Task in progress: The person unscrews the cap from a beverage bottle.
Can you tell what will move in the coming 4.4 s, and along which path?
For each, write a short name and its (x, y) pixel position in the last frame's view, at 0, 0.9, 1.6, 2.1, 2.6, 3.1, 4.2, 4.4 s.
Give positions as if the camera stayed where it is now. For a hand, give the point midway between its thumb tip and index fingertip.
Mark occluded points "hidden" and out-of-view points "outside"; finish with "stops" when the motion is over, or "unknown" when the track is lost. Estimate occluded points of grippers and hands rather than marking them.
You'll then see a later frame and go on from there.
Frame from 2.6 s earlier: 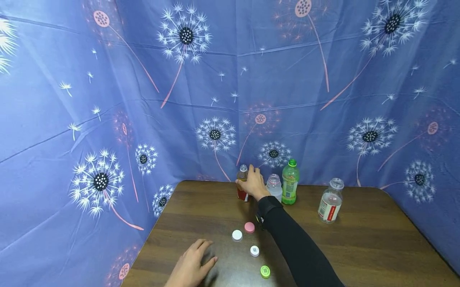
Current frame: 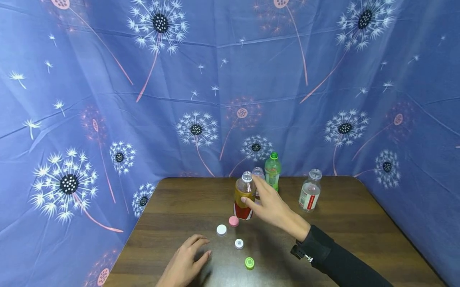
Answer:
amber tea bottle with yellow label: (245, 197) (270, 228) (275, 240) stops
white bottle cap with printed code: (239, 243) (239, 243) (239, 243) (239, 243) (239, 243) (240, 242) (249, 227) (257, 221)
left hand: (211, 251) (216, 249) (221, 248) (232, 246) (241, 244) (243, 246) (252, 231) (261, 225)
right hand: (248, 187) (272, 218) (278, 230) (279, 234) (278, 236) stops

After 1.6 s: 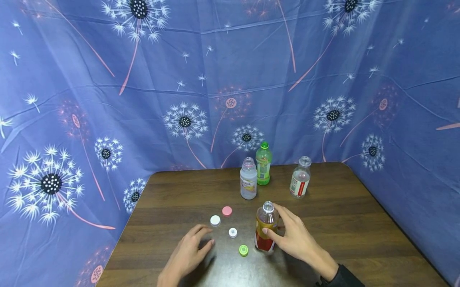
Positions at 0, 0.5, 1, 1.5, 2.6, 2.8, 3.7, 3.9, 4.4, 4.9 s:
white bottle cap with printed code: (233, 232) (233, 232) (233, 232) (233, 232) (241, 217) (249, 211) (269, 212) stops
left hand: (214, 239) (225, 237) (233, 234) (236, 236) (244, 221) (252, 215) (272, 215) stops

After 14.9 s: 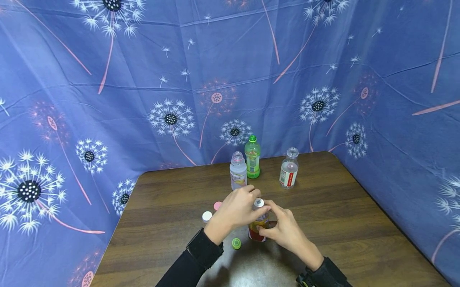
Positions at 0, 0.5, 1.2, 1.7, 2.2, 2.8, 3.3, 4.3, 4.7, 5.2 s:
amber tea bottle with yellow label: (258, 224) (258, 224) (258, 225) (258, 223) (269, 213) (291, 194) (305, 184) (314, 180) stops
white bottle cap with printed code: (259, 203) (259, 202) (259, 203) (259, 202) (271, 193) (296, 174) (312, 163) (322, 161) stops
left hand: (266, 208) (266, 207) (265, 208) (252, 213) (240, 219) (218, 224) (201, 220) (182, 226) stops
right hand: (260, 219) (261, 218) (261, 218) (261, 216) (273, 205) (298, 186) (316, 175) (325, 171) (325, 172) (324, 163)

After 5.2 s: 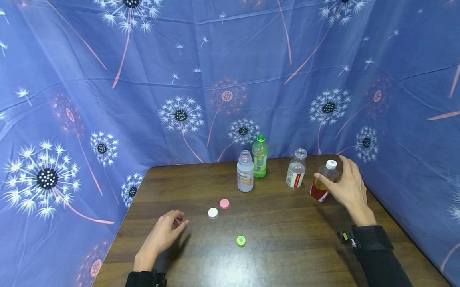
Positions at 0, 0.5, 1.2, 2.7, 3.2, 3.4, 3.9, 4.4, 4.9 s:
cloudy white drink bottle: (245, 172) (245, 172) (245, 172) (245, 173) (250, 176) (252, 180) (258, 194) (264, 208) (265, 222)
left hand: (186, 222) (187, 225) (196, 224) (225, 228) (227, 223) (229, 220) (231, 214) (232, 209) (232, 208)
right hand: (334, 165) (308, 157) (263, 162) (246, 166) (252, 168) (254, 172) (259, 187) (264, 204) (264, 218)

